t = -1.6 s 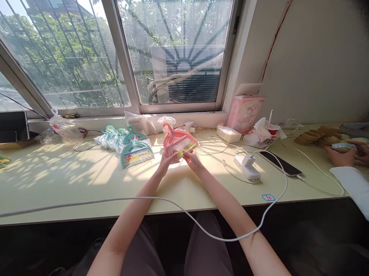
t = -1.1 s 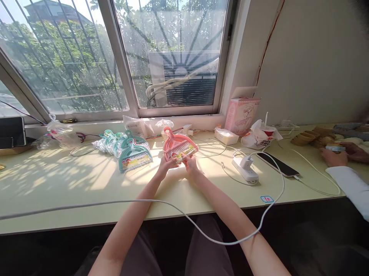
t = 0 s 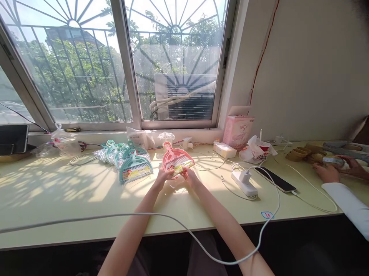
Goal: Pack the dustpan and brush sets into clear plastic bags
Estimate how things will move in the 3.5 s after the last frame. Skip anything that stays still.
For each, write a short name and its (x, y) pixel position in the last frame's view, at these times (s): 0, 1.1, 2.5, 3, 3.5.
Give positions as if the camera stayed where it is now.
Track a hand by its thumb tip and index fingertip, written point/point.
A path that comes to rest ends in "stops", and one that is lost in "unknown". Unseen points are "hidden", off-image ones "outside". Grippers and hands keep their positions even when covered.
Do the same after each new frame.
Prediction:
pink dustpan: (176, 159) (173, 164) (175, 161) (153, 178) (135, 166)
pink hand brush: (175, 158) (172, 162) (175, 160) (152, 175) (134, 165)
colorful label card: (181, 166) (176, 170) (177, 168) (156, 186) (137, 176)
clear plastic bag: (178, 162) (174, 167) (176, 165) (154, 180) (135, 169)
right hand: (180, 165)/(182, 164) (187, 161)/(188, 163) (185, 164)/(186, 162) (168, 184)/(167, 176) (149, 173)/(149, 164)

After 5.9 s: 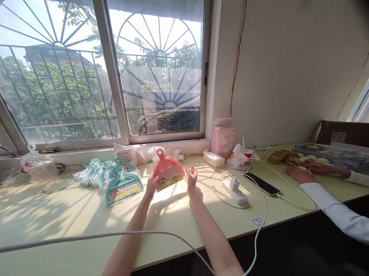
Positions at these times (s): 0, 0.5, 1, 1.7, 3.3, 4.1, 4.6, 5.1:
pink dustpan: (168, 170) (160, 171) (152, 172) (165, 171) hidden (171, 175) (169, 185) (166, 177)
pink hand brush: (167, 168) (160, 169) (153, 170) (165, 169) hidden (174, 171) (173, 180) (209, 180)
colorful label card: (171, 180) (164, 181) (189, 178) (178, 194) stops
clear plastic bag: (169, 173) hidden hidden hidden (63, 220) stops
right hand: (188, 168)/(189, 167) (171, 178)/(173, 179) (189, 178)/(189, 178) (176, 175)/(175, 178) (176, 175)/(179, 169) (172, 174)/(178, 171) (173, 175)/(176, 169) (203, 172)/(203, 168)

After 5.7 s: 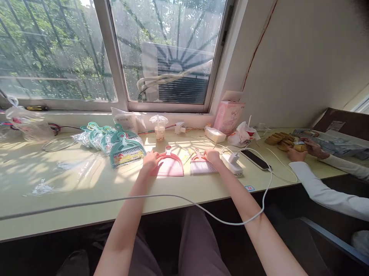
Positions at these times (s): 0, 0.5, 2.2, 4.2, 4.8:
pink dustpan: (168, 164) (161, 148) (167, 156) (157, 147) (166, 147)
pink hand brush: (201, 163) (190, 157) (168, 145) (157, 145) (165, 145)
colorful label card: (183, 160) (183, 160) (183, 160) (193, 144) (173, 155)
left hand: (161, 156)/(160, 158) (150, 141)/(153, 144) (164, 146)/(164, 144) (159, 144)/(153, 139) (168, 147)/(161, 144)
right hand: (203, 157)/(204, 156) (187, 145)/(188, 144) (169, 143)/(169, 141) (194, 138)/(194, 136) (173, 147)/(175, 139)

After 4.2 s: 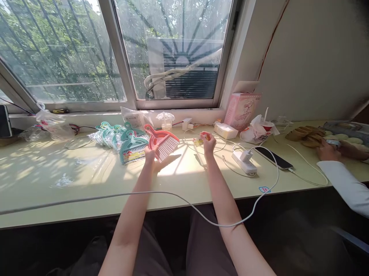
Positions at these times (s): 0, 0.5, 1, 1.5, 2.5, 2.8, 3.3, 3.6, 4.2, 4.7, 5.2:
pink dustpan: (163, 144) (172, 144) (177, 146) (172, 142) (175, 144) (172, 144) (172, 145) (175, 141) (170, 150) stops
pink hand brush: (163, 143) (171, 142) (175, 144) (170, 140) (174, 142) (170, 142) (170, 143) (173, 138) (169, 148) stops
colorful label card: (199, 141) (178, 153) (181, 154) (178, 148) (181, 148) (178, 148) (177, 149) (180, 145) (178, 153) stops
clear plastic bag: (88, 169) (88, 169) (88, 169) (88, 169) (88, 169) (87, 172) (61, 159) (125, 138) (140, 148) (143, 144) (153, 146)
left hand: (164, 141)/(159, 137) (174, 145)/(167, 142) (178, 154)/(173, 143) (174, 150)/(168, 140) (159, 142)/(158, 141) (94, 167)/(87, 167) (69, 159)/(77, 158) (129, 138)/(129, 132) (144, 148)/(144, 147) (146, 146)/(149, 141) (158, 145)/(162, 143)
right hand: (201, 134)/(202, 132) (179, 144)/(181, 136) (185, 144)/(186, 135) (180, 144)/(180, 142) (181, 148)/(183, 145) (178, 148)/(180, 145) (177, 147)/(180, 144) (180, 143)/(182, 142) (176, 152)/(178, 148) (174, 151)/(176, 147) (175, 148)/(177, 145)

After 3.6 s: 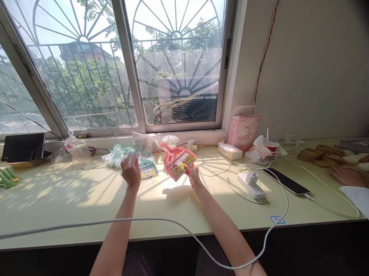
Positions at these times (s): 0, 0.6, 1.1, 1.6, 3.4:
pink dustpan: (178, 162) (173, 172) (172, 171) (174, 169) (166, 174)
pink hand brush: (176, 159) (172, 169) (171, 169) (172, 167) (164, 172)
colorful label card: (183, 166) (180, 175) (179, 174) (179, 173) (173, 176)
clear plastic bag: (133, 159) (146, 169) (148, 165) (157, 168) (153, 178)
left hand: (136, 159)/(137, 154) (149, 169)/(150, 168) (151, 167)/(155, 162) (162, 166)/(166, 164) (156, 161)/(164, 161)
right hand: (182, 164)/(185, 163) (179, 173)/(181, 169) (177, 172)/(180, 168) (177, 170)/(180, 166) (173, 174)/(173, 171)

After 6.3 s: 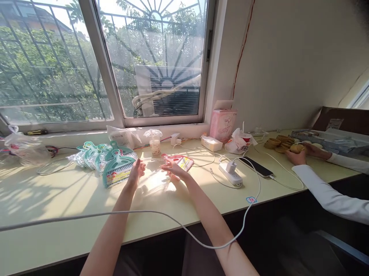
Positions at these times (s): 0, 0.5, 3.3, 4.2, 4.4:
pink dustpan: (181, 163) (179, 167) (176, 166) (172, 158) (174, 156)
pink hand brush: (178, 160) (176, 165) (174, 162) (170, 157) (173, 155)
clear plastic bag: (153, 176) (151, 174) (71, 200) stops
left hand: (140, 156)/(142, 162) (146, 164)/(144, 162) (179, 168)/(173, 162) (173, 166)/(165, 157) unknown
right hand: (161, 166)/(162, 159) (173, 159)/(173, 156) (183, 164)/(188, 157) (176, 161)/(178, 157) (178, 161)/(180, 157)

